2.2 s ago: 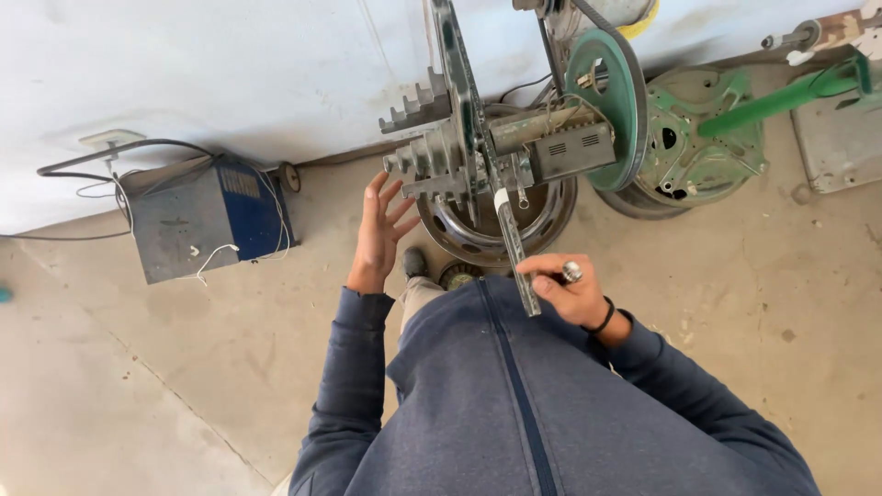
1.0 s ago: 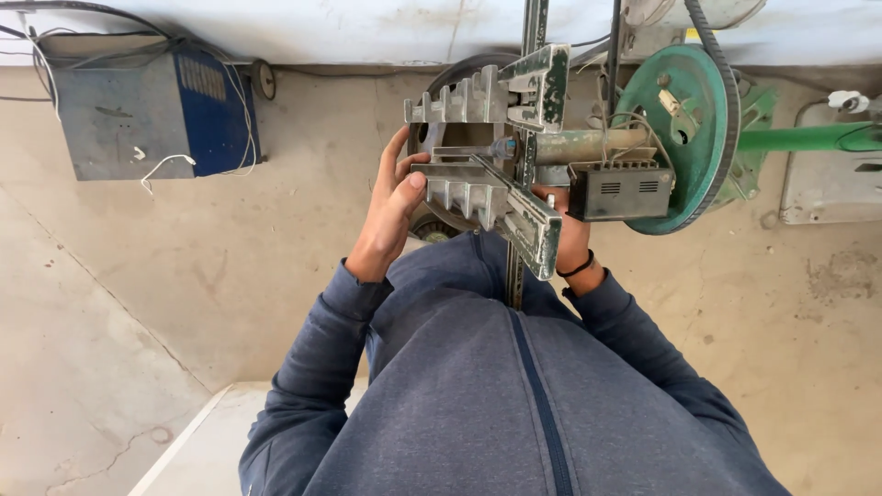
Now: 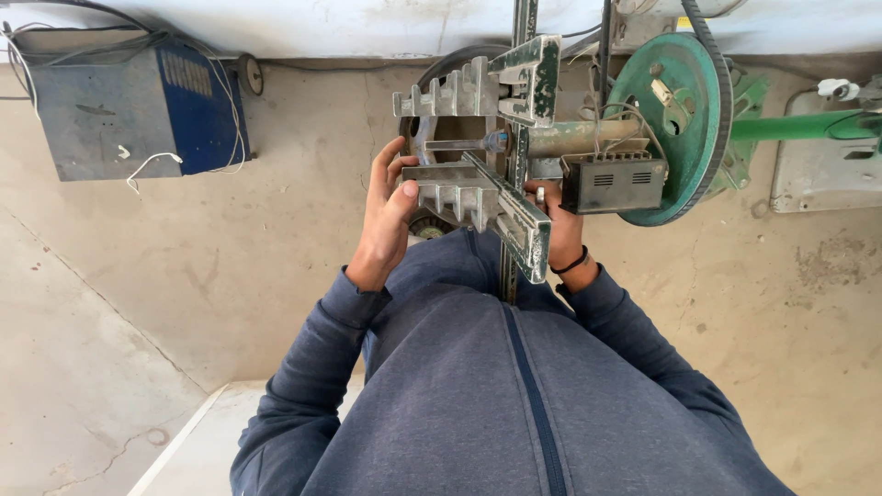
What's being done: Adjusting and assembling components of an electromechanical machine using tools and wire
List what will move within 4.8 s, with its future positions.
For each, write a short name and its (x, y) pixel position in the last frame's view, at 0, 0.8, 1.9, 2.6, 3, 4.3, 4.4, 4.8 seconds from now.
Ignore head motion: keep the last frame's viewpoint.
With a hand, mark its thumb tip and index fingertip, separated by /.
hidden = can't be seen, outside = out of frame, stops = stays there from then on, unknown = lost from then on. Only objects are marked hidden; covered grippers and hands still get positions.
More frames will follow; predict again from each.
metal coil winding frame with stepped forms: (496, 154) (482, 158) (472, 162) (491, 158) (506, 158) (453, 100) (442, 100) (444, 132)
silver wrench: (540, 196) (538, 191) (522, 195) hidden hidden (558, 234) (555, 238) (561, 224)
left hand: (412, 184)/(399, 140) (408, 185)/(407, 147) (413, 189)/(423, 159) (414, 186)/(421, 160) (421, 226)/(413, 191) (524, 308)/(514, 268) (525, 310)/(515, 273) (522, 343)/(513, 296)
right hand: (532, 184)/(530, 201) (530, 193)/(526, 184) (528, 202)/(509, 200) (503, 264)/(514, 219) (506, 263)/(517, 233) (562, 237)/(540, 257) (560, 242)/(547, 251) (577, 174)/(584, 178)

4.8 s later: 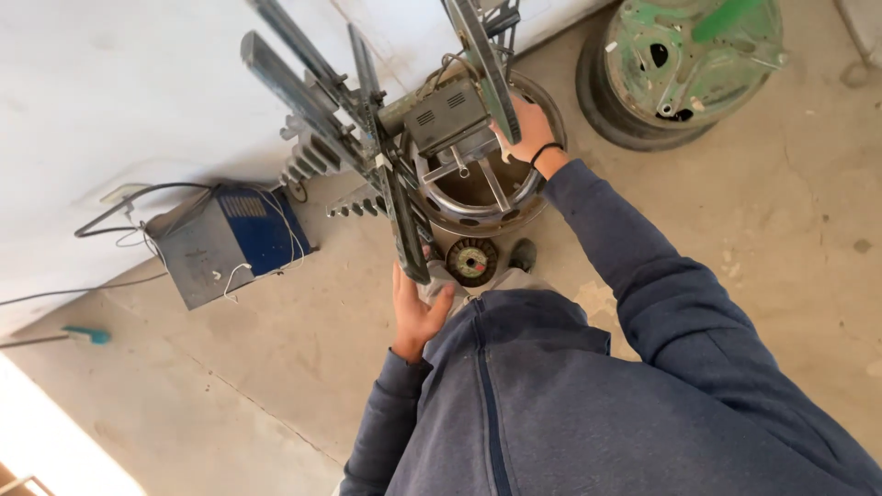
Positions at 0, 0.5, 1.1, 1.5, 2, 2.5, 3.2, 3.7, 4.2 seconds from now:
metal coil winding frame with stepped forms: (365, 149) (358, 140) (335, 116) (335, 116) (335, 116) (335, 116) hidden hidden hidden
silver wrench: (485, 174) (498, 161) (474, 268) outside outside hidden hidden hidden hidden
spool of copper wire: (471, 260) (471, 260) (471, 260) (471, 260) (471, 260) (471, 260) (486, 298) (491, 329) (487, 338)
left hand: (453, 284)/(422, 244) (432, 269)/(425, 238) (391, 359)/(413, 345) (438, 429)/(455, 413) (464, 488)/(473, 475) (449, 296)/(448, 287) (467, 260)/(462, 257) (473, 312)/(459, 310) (485, 333)/(483, 331)
right hand: (487, 126)/(502, 127) (486, 157)/(496, 172) (480, 306)/(477, 302) outside outside (469, 383)/(464, 380) (467, 308)/(470, 310) (467, 335)/(471, 332) (464, 352)/(471, 347)

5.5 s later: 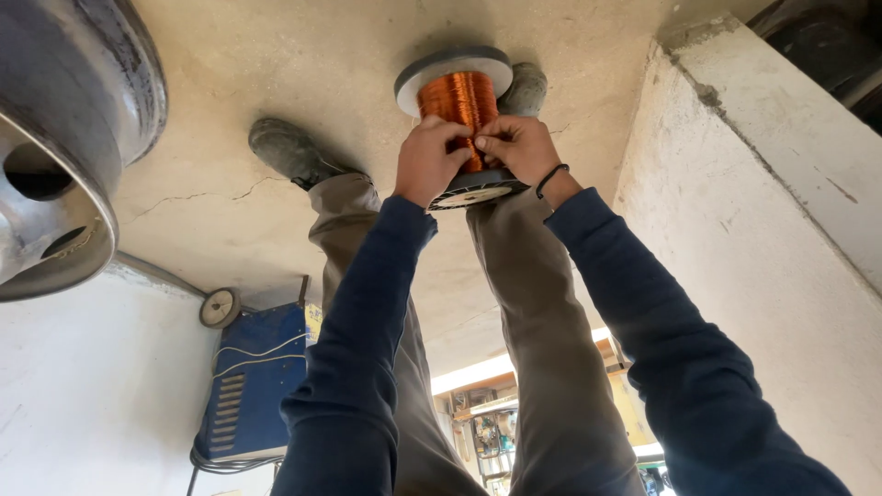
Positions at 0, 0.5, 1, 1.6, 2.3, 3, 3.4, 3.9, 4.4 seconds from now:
spool of copper wire: (460, 121) (462, 119) (469, 107) (466, 119) outside stops
thin copper wire strand: (471, 139) (542, 107) (554, 75) (490, 115) (522, 175) outside outside outside outside
left hand: (469, 153)/(470, 133) (470, 146)/(471, 140) (485, 128)/(483, 128) (463, 134)/(459, 136) (334, 206)/(333, 200) outside outside outside outside
right hand: (475, 141)/(477, 139) (495, 136)/(501, 134) (493, 122)/(495, 115) (492, 119)/(492, 114) (544, 176)/(538, 170) (445, 443)/(441, 415) outside outside outside

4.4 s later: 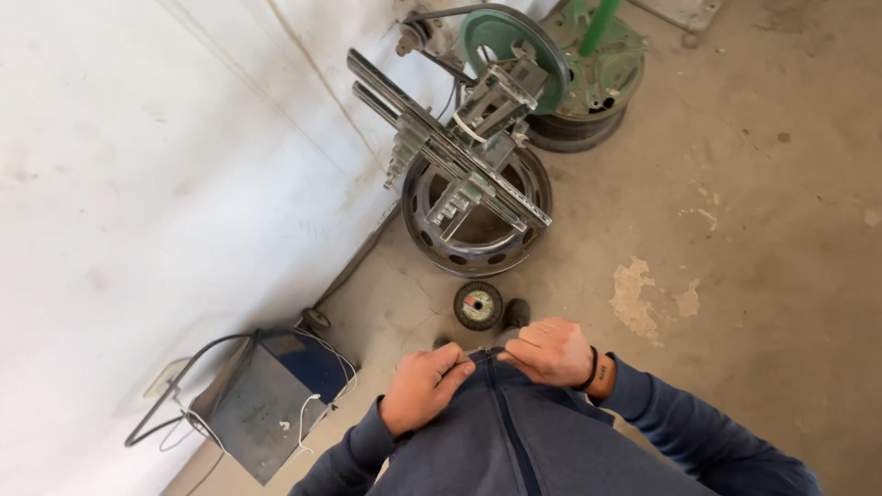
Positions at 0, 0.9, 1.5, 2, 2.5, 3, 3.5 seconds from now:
thin copper wire strand: (482, 355) (443, 374) (428, 377) (500, 291) (470, 206) (464, 192) (454, 191)
left hand: (469, 363)/(457, 372) (434, 386)/(425, 396) (378, 408)/(377, 418) (469, 299)/(468, 312) (444, 220)/(451, 219) (430, 206)/(438, 213) (436, 223)/(430, 214)
right hand: (500, 353)/(521, 351) (451, 368)/(478, 368) (474, 339)/(504, 341) (524, 277)/(542, 284) (505, 159)/(517, 169) (501, 174)/(513, 184) (487, 148)/(499, 155)

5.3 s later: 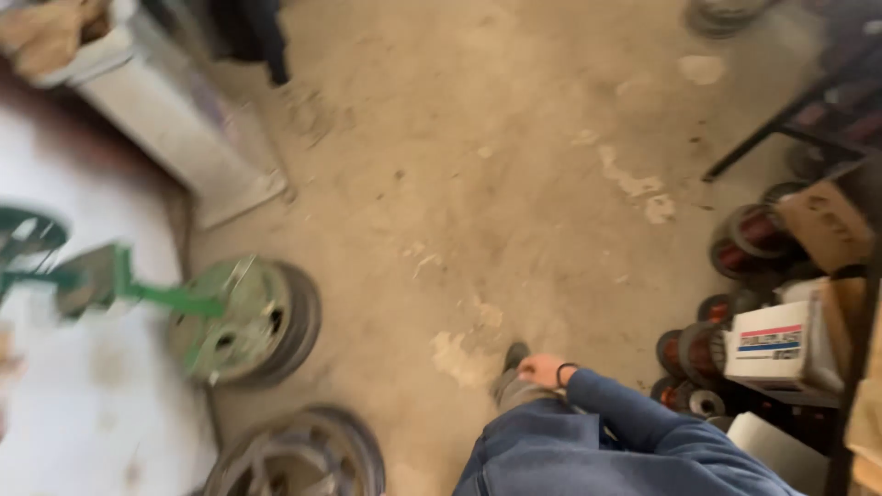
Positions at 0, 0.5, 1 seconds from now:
right hand: (519, 376)/(515, 374) (613, 225)/(611, 231) (686, 130)/(682, 137)

